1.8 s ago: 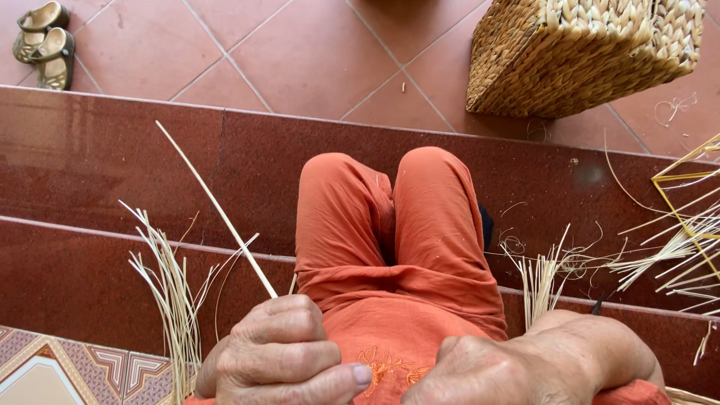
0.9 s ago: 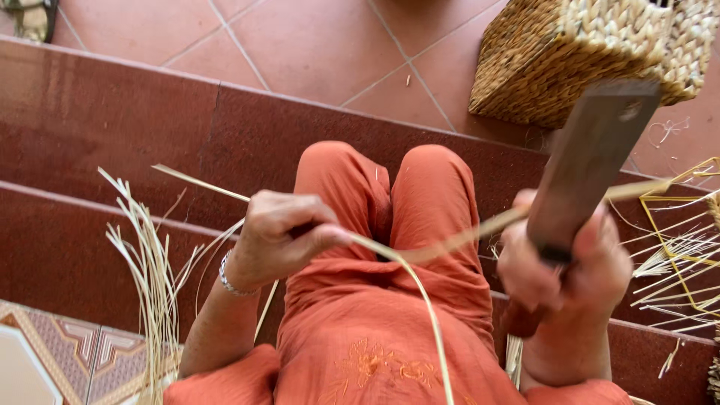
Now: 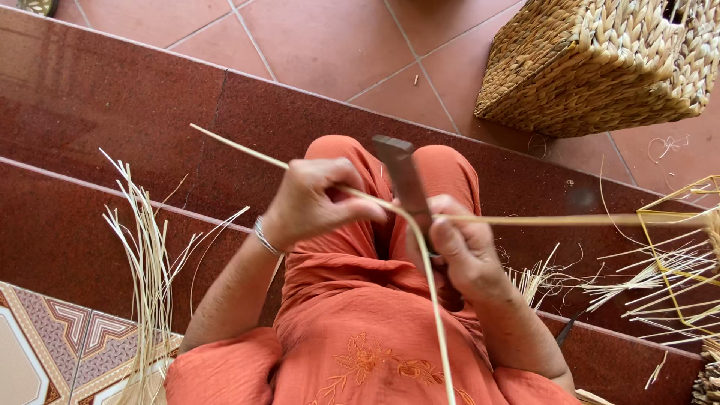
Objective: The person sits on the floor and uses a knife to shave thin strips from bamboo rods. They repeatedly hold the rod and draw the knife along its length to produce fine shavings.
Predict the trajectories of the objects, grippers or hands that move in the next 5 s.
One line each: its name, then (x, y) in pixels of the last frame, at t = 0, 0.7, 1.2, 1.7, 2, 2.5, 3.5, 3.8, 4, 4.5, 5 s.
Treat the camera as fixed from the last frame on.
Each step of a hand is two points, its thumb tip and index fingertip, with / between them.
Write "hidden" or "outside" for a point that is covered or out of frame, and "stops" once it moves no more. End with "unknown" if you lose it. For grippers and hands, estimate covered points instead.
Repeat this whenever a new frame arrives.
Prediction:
broad-bladed knife with wooden handle: (416, 214) (481, 151) (403, 143) (443, 75) (450, 73) (479, 66) (466, 109) (473, 106) (480, 106) (486, 113) (500, 99)
long thin bamboo strip: (439, 218) (397, 149) (490, 97) (419, 55) (412, 52) (443, 46) (525, 58) (512, 59) (527, 60) (559, 63) outside
pale flat bamboo strip: (439, 321) (422, 299) (427, 253) (442, 203) (421, 195) (421, 198) (477, 199) (468, 190) (466, 189) (454, 203) (655, 16)
left hand: (371, 201)/(352, 192) (359, 156)/(352, 155) (369, 114)/(354, 121) (354, 83)/(354, 83) (369, 78)/(361, 86) (371, 71)/(358, 80) (444, 80)/(421, 95) (439, 86)/(418, 101) (434, 90)/(409, 103) (431, 90)/(407, 98) (456, 55)/(449, 68)
right hand: (447, 224)/(406, 212) (506, 124)/(461, 125) (413, 119)/(381, 117) (455, 46)/(412, 49) (463, 34)/(427, 42) (489, 31)/(456, 36) (471, 77)/(446, 84) (473, 69)/(452, 78) (478, 68)/(458, 73) (486, 65)/(468, 71) (524, 58)/(475, 55)

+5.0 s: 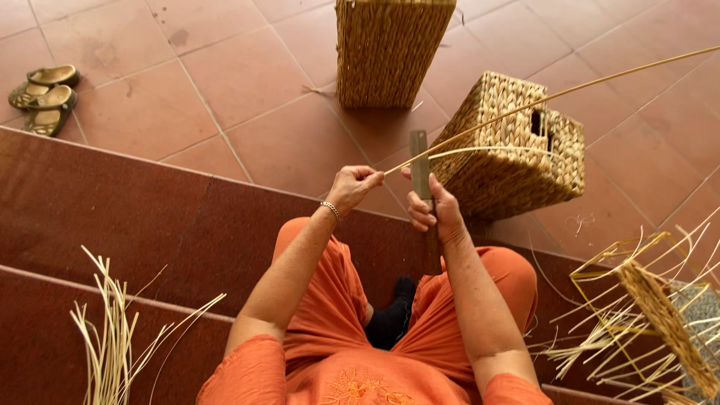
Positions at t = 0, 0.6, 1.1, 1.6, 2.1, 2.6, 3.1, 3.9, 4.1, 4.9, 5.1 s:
broad-bladed knife with wooden handle: (424, 197) (413, 215) (426, 289) (421, 343) (459, 242) (447, 215) (434, 203) (386, 231) (393, 222) (375, 236) (379, 230)
long thin bamboo strip: (529, 106) (502, 158) (560, 244) (593, 347) (500, 203) (477, 170) (457, 171) (422, 181) (420, 179) (395, 198) (398, 192)
pale flat bamboo strip: (495, 147) (551, 175) (482, 325) (452, 315) (424, 306) (416, 301) (286, 367) stops
left hand: (389, 170)/(387, 178) (387, 195)/(384, 202) (380, 276)/(370, 270) (318, 317)/(312, 287) (378, 252)/(363, 245) (376, 241)/(387, 230) (294, 231)/(316, 238) (353, 234)/(356, 222) (356, 245)/(358, 242) (327, 267)/(325, 267) (316, 277)/(314, 277)
right hand: (434, 170)/(402, 169) (423, 192)/(389, 194) (439, 290)/(392, 273) (446, 349)/(385, 329) (477, 235)/(426, 226) (462, 196)/(421, 190) (444, 179)/(411, 176) (388, 224)/(373, 213) (392, 220)/(377, 206) (373, 233)/(369, 225) (375, 227)/(374, 222)

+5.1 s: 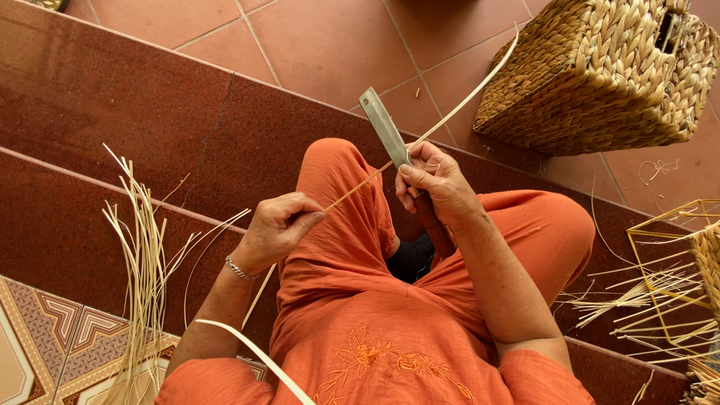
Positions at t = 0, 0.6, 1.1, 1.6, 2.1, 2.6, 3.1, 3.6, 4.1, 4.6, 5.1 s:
broad-bladed knife with wooden handle: (406, 171) (419, 154) (435, 142) (381, 169) (418, 153) (425, 148) (394, 168) (430, 149) (505, 130) (373, 187) (385, 180)
long thin bamboo strip: (439, 124) (434, 128) (420, 136) (390, 149) (371, 168) (323, 196) (331, 190) (296, 214) (252, 199) (293, 212) (315, 197)
left hand: (325, 218)/(322, 218) (267, 240)/(269, 240) (214, 249)/(214, 248) (351, 185)/(346, 167) (333, 198)/(334, 190) (282, 225)/(288, 216) (341, 192)/(344, 181) (295, 219)/(303, 212) (266, 195)/(270, 184) (336, 189)/(343, 169) (345, 189)/(344, 173)
right hand: (402, 168)/(402, 160) (418, 150)/(419, 141) (433, 138)/(434, 127) (383, 170)/(382, 157) (417, 152)/(417, 144) (427, 146)/(425, 136) (394, 171)/(390, 154) (430, 149)/(421, 131) (509, 109)/(490, 88) (373, 190)/(364, 162) (385, 183)/(380, 154)

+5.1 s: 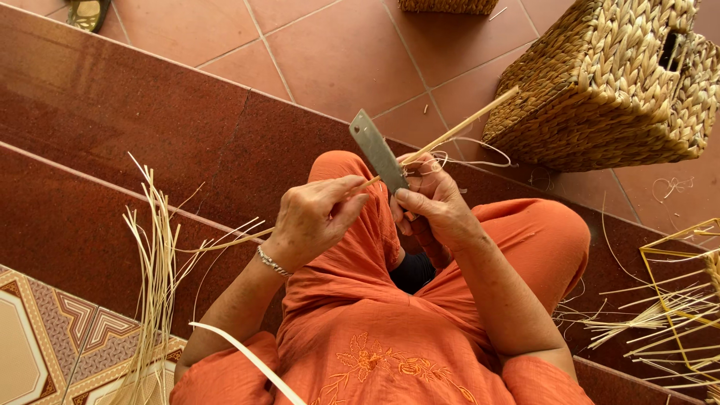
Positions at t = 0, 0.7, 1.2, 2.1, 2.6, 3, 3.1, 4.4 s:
broad-bladed knife with wooden handle: (399, 188) (409, 179) (454, 157) (450, 160) (398, 193) (413, 180) (414, 179) (492, 144)
long thin bamboo strip: (332, 202) (335, 217) (320, 225) (389, 171) (397, 167) (340, 202) (341, 203) (128, 263)
left hand: (360, 195)/(360, 181) (351, 210)/(368, 189) (329, 225)/(344, 203) (378, 178)/(377, 173) (375, 182)/(378, 178) (358, 197)/(356, 194) (354, 200)/(352, 197) (126, 258)/(123, 262)
right hand: (399, 190)/(395, 163) (408, 186)/(402, 170) (461, 155)/(447, 145) (449, 159)/(444, 135) (396, 189)/(393, 173) (410, 178)/(406, 165) (414, 176)/(411, 165) (500, 115)/(487, 114)

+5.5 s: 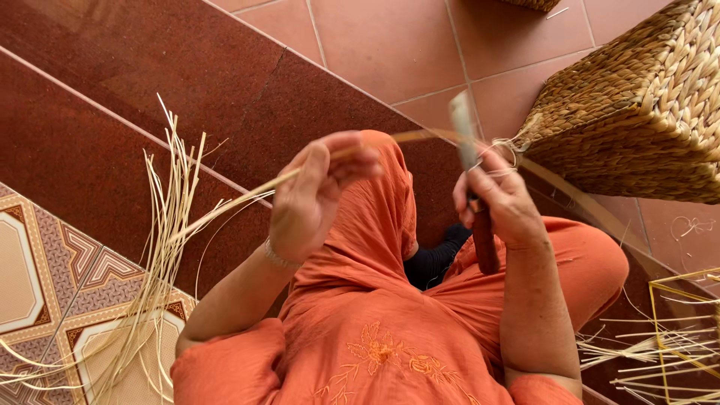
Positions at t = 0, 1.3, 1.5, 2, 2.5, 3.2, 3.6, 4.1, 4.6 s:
broad-bladed knife with wooden handle: (474, 180) (443, 179) (434, 185) (419, 188) (447, 169) (476, 158) (485, 153) (428, 178) (520, 157)
pale flat bamboo strip: (377, 139) (478, 136) (447, 141) (449, 145) (454, 145) (414, 164) (384, 166) (337, 195) (291, 188)
left hand: (312, 151)/(353, 147) (398, 163)/(396, 155) (402, 171)/(405, 165) (399, 183)/(396, 178) (356, 205)/(353, 204) (257, 231)/(261, 227) (237, 221)/(244, 202) (358, 202)/(363, 188) (300, 202)/(309, 188)
right hand: (474, 172)/(460, 146) (446, 170)/(433, 149) (440, 184)/(426, 155) (421, 190)/(414, 167) (449, 170)/(447, 159) (483, 158)/(481, 144) (485, 153)/(486, 140) (434, 178)/(431, 165) (532, 138)/(520, 118)

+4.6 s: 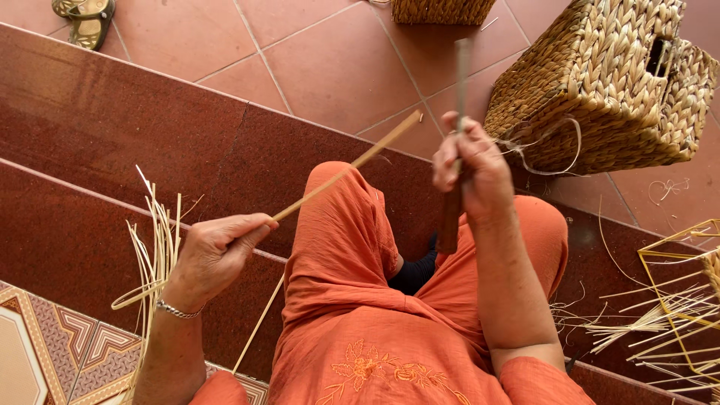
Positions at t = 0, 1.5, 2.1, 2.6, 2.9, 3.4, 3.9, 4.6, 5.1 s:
broad-bladed knife with wooden handle: (458, 152) (524, 186) (468, 183) (437, 178) (431, 178) (440, 172) (489, 173) (481, 195) (495, 199)
pale flat bamboo strip: (264, 223) (313, 130) (341, 139) (305, 118) (298, 123) (323, 140) (272, 130) (292, 143) (294, 127)
left hand: (269, 232)/(275, 218) (489, 157)/(479, 143) (465, 147)/(450, 159) (428, 134)/(415, 153) (420, 131)/(401, 152) (427, 128)/(415, 145) (441, 151)/(445, 144) (453, 162)/(451, 159) (468, 162)/(464, 158)
right hand: (462, 133)/(448, 118) (566, 156)/(518, 116) (483, 167)/(467, 174) (468, 180)/(479, 176) (480, 176)/(498, 165) (423, 188)/(460, 140) (514, 171)/(481, 130) (511, 186)/(462, 153) (524, 186)/(474, 155)

